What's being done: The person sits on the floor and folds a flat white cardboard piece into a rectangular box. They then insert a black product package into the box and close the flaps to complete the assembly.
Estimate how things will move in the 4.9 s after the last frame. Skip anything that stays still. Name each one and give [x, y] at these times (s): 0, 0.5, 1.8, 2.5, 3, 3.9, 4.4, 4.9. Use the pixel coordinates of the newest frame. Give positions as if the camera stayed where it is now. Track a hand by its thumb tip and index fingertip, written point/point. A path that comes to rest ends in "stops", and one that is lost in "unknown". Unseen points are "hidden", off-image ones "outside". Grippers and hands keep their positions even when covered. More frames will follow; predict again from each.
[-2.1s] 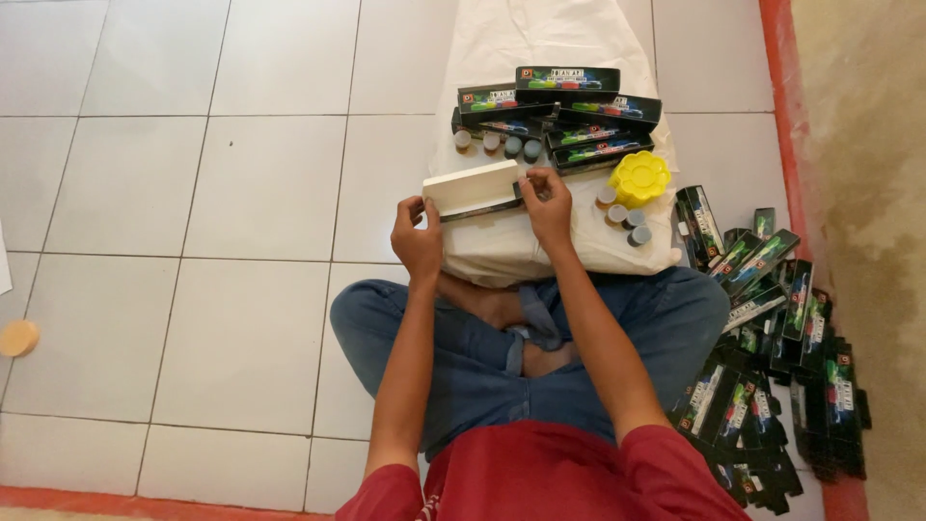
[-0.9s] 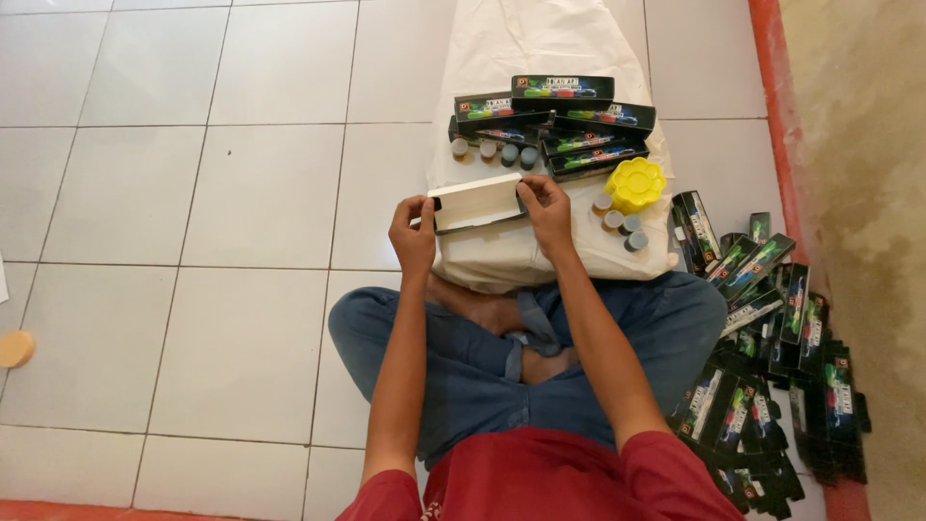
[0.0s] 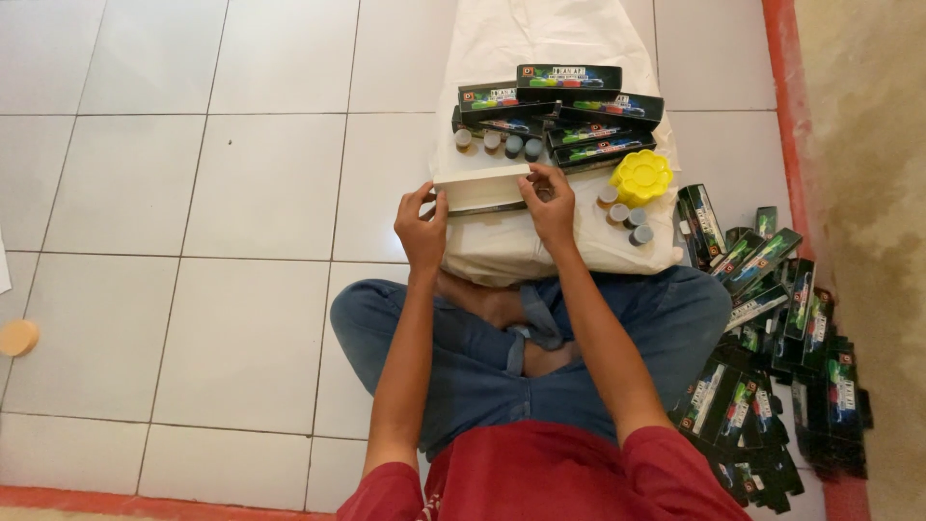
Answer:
left hand: [442, 193]/[430, 182] [438, 191]/[434, 179] [437, 178]/[434, 170] [438, 185]/[433, 173] [441, 189]/[433, 170] [442, 201]/[440, 174] [444, 191]/[441, 172] [444, 192]/[435, 162]

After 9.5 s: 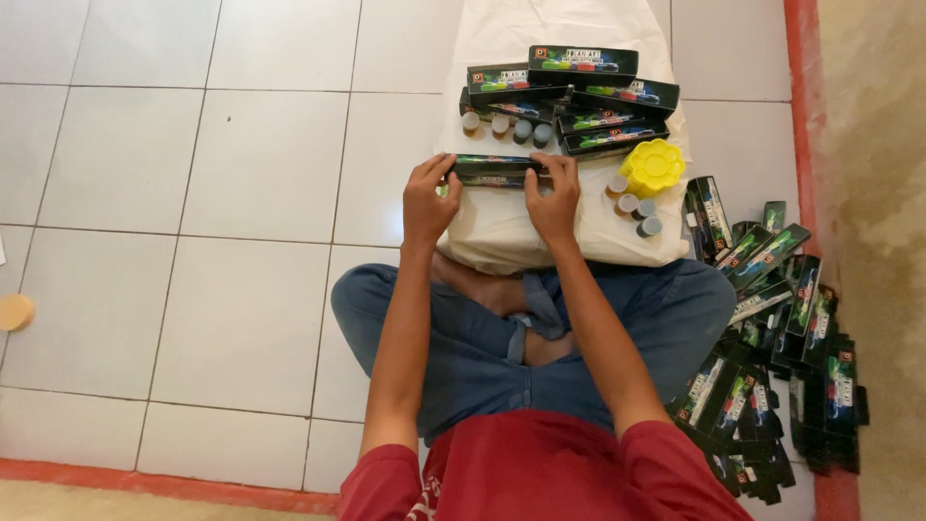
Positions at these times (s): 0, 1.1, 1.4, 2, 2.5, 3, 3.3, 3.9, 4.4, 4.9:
left hand: [453, 173]/[455, 154] [452, 175]/[453, 163] [453, 175]/[454, 163] [452, 174]/[451, 162] [468, 179]/[466, 167] [504, 191]/[508, 172] [503, 185]/[510, 173] [500, 184]/[507, 175] [467, 184]/[462, 150] [460, 184]/[443, 166]
right hand: [534, 170]/[532, 154] [541, 169]/[529, 156] [539, 167]/[529, 153] [528, 176]/[523, 158] [532, 176]/[524, 167] [523, 182]/[526, 175] [523, 183]/[525, 179] [526, 188]/[518, 181] [529, 188]/[521, 176] [552, 171]/[544, 160]

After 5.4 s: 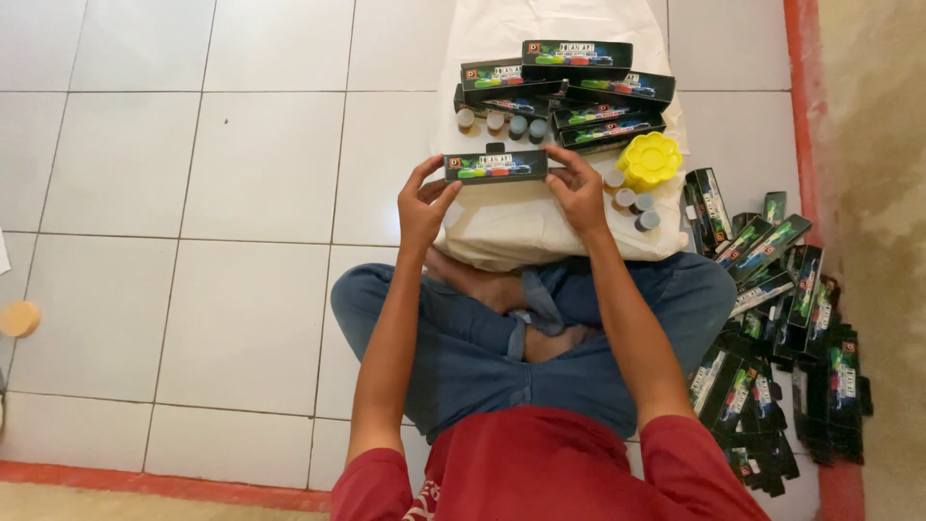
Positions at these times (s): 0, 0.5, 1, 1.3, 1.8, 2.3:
black printed cardboard box with white interior: [495, 166] [505, 180] [494, 197] [517, 211] [827, 195] [819, 262]
left hand: [461, 186]/[440, 155] [473, 206]/[453, 178] [460, 199]/[455, 167] [468, 212]/[468, 182] [474, 189]/[487, 186] [477, 196]/[488, 194]
right hand: [547, 174]/[548, 141] [554, 176]/[558, 151] [525, 218]/[545, 172] [571, 235]/[562, 206] [792, 249]/[828, 242] [815, 267]/[852, 272]

